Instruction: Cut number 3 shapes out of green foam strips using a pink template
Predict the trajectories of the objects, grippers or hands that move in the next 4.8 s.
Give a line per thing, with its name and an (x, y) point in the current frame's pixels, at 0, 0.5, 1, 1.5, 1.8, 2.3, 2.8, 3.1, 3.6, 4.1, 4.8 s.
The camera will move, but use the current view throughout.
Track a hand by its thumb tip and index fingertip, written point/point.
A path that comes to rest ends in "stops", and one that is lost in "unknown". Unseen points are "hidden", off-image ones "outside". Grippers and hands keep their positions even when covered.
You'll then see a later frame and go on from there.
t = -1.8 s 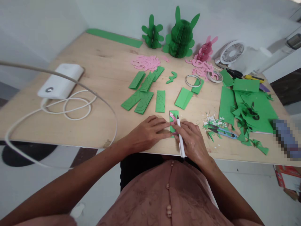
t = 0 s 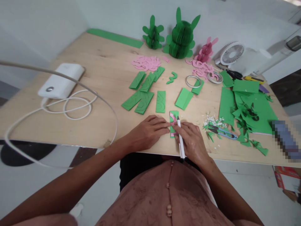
white pen: (181, 138) (180, 138) (181, 138) (180, 138) (180, 137) (179, 137) (177, 137) (181, 138) (186, 151) stops
right hand: (177, 135)/(171, 126) (177, 135)/(172, 126) (177, 135)/(172, 126) (176, 135)/(172, 126) (176, 134)/(172, 126) (174, 134)/(170, 124) (174, 134)/(169, 123) (176, 134)/(172, 125) (179, 145)/(173, 138) (178, 145)/(172, 139) (177, 145)/(172, 140)

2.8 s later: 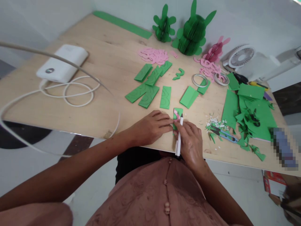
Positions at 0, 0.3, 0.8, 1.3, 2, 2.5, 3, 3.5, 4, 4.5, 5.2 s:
white pen: (180, 135) (184, 136) (187, 150) (186, 149) (185, 150) (185, 150) (185, 150) (185, 150) (185, 150) (184, 151) (185, 132)
right hand: (176, 131)/(173, 120) (179, 132)/(176, 123) (182, 143)/(175, 136) (180, 143)/(174, 137) (179, 143)/(174, 137) (179, 143)/(174, 137) (179, 143)/(174, 139) (179, 144)/(173, 138) (180, 143)/(173, 138) (179, 144)/(173, 139) (181, 126)/(174, 120)

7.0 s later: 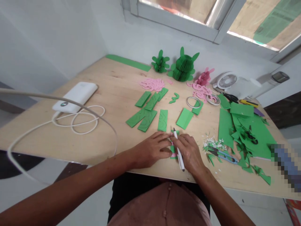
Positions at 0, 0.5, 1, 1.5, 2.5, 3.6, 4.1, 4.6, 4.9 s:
white pen: (179, 149) (179, 150) (179, 150) (178, 150) (194, 134) (190, 136) (187, 148) (181, 154) (181, 155)
right hand: (175, 146)/(168, 137) (175, 146)/(168, 137) (175, 146)/(168, 137) (174, 146)/(168, 137) (184, 130)/(180, 128) (178, 131)/(178, 132) (178, 140)/(173, 134) (176, 145)/(171, 136) (176, 145)/(170, 136)

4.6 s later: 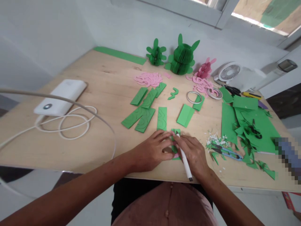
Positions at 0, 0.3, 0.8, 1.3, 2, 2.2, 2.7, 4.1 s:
white pen: (184, 156) (184, 156) (190, 155) (193, 132) (192, 131) (191, 132) (192, 134) (195, 138)
right hand: (178, 146)/(172, 136) (178, 146)/(172, 136) (180, 143)/(174, 136) (180, 129)/(180, 130) (178, 130)/(178, 132) (178, 131)/(178, 132) (179, 132)/(178, 134) (182, 136)/(181, 137)

